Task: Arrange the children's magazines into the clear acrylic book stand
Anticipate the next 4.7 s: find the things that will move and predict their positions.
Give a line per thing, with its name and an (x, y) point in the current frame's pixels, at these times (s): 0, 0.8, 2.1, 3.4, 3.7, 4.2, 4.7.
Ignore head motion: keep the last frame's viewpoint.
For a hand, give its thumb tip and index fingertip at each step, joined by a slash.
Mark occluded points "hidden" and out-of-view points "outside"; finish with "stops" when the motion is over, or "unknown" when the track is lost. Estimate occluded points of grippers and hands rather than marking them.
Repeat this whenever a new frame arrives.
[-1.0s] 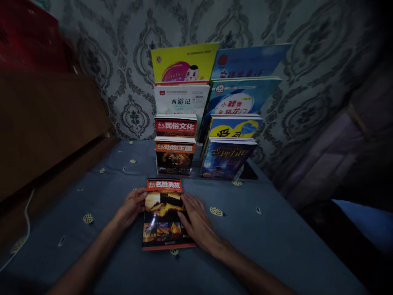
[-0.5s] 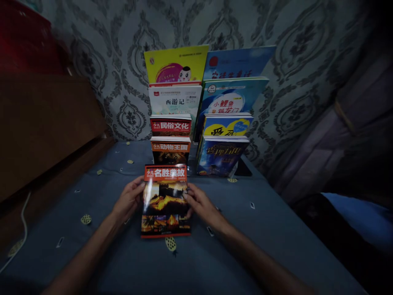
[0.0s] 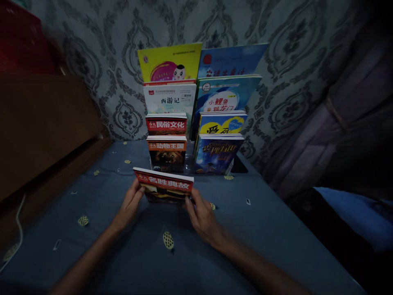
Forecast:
red and black magazine (名胜典故): (165, 189) (167, 172) (173, 153) (168, 156) stops
left hand: (145, 185)/(150, 176) (149, 171)/(153, 168) (154, 152)/(151, 136) (146, 148)/(154, 134) (146, 151)/(155, 137) (153, 151)/(148, 137) (151, 152)/(152, 139)
right hand: (187, 199)/(180, 184) (184, 176)/(179, 165) (185, 157)/(183, 150) (184, 166)/(183, 155) (184, 157)/(187, 138) (179, 157)/(186, 143) (178, 161)/(182, 149)

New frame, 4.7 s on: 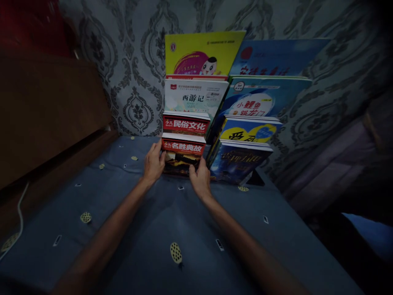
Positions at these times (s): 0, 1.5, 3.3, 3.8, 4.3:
right hand: (191, 164)/(196, 152) (193, 154)/(200, 139) (196, 128)/(209, 112) (188, 126)/(191, 110) (196, 124)/(196, 109)

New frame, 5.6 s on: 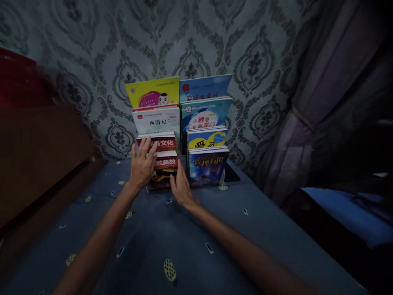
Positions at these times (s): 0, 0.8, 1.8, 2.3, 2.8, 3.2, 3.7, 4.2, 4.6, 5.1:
black smartphone: (231, 174) (231, 174) (231, 174) (231, 174) (228, 171) (226, 168) (229, 167) (239, 185) (246, 212) (256, 216)
left hand: (156, 154)/(158, 142) (156, 162)/(160, 150) (193, 162)/(182, 150) (198, 161)/(188, 147) (197, 152)/(187, 137) (196, 202)/(196, 182) (188, 219)/(196, 203) (189, 223)/(197, 208) (186, 207)/(191, 193) (189, 133)/(188, 118)
right hand: (172, 175)/(177, 158) (180, 192)/(181, 172) (223, 158)/(225, 147) (222, 154)/(223, 144) (225, 141)/(222, 133) (225, 172)/(233, 165) (224, 172)/(232, 165) (243, 188)/(250, 181) (253, 228)/(254, 207) (231, 115)/(231, 101)

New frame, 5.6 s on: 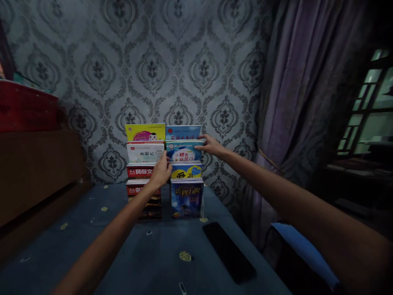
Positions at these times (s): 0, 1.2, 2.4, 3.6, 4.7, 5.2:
left hand: (169, 164)/(169, 150) (172, 147)/(174, 142) (167, 161)/(171, 153) (174, 161)/(175, 156) (168, 157)/(171, 159) (167, 151)/(169, 155)
right hand: (193, 147)/(196, 139) (195, 150)/(199, 145) (196, 150)/(193, 149) unknown

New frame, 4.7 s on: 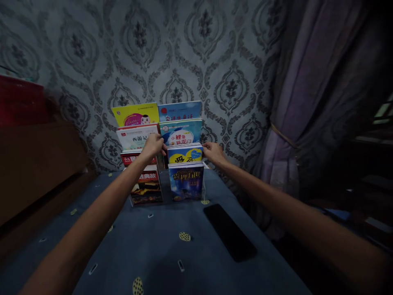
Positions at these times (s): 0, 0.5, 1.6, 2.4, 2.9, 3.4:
left hand: (162, 141)/(165, 143) (161, 135)/(163, 139) (142, 131)/(144, 124) (117, 133)/(123, 126) (100, 213)/(109, 208) outside
right hand: (202, 148)/(198, 148) (202, 151)/(197, 151) (200, 125)/(195, 118) (190, 129)/(184, 122) (228, 222)/(228, 208) (219, 247)/(233, 227)

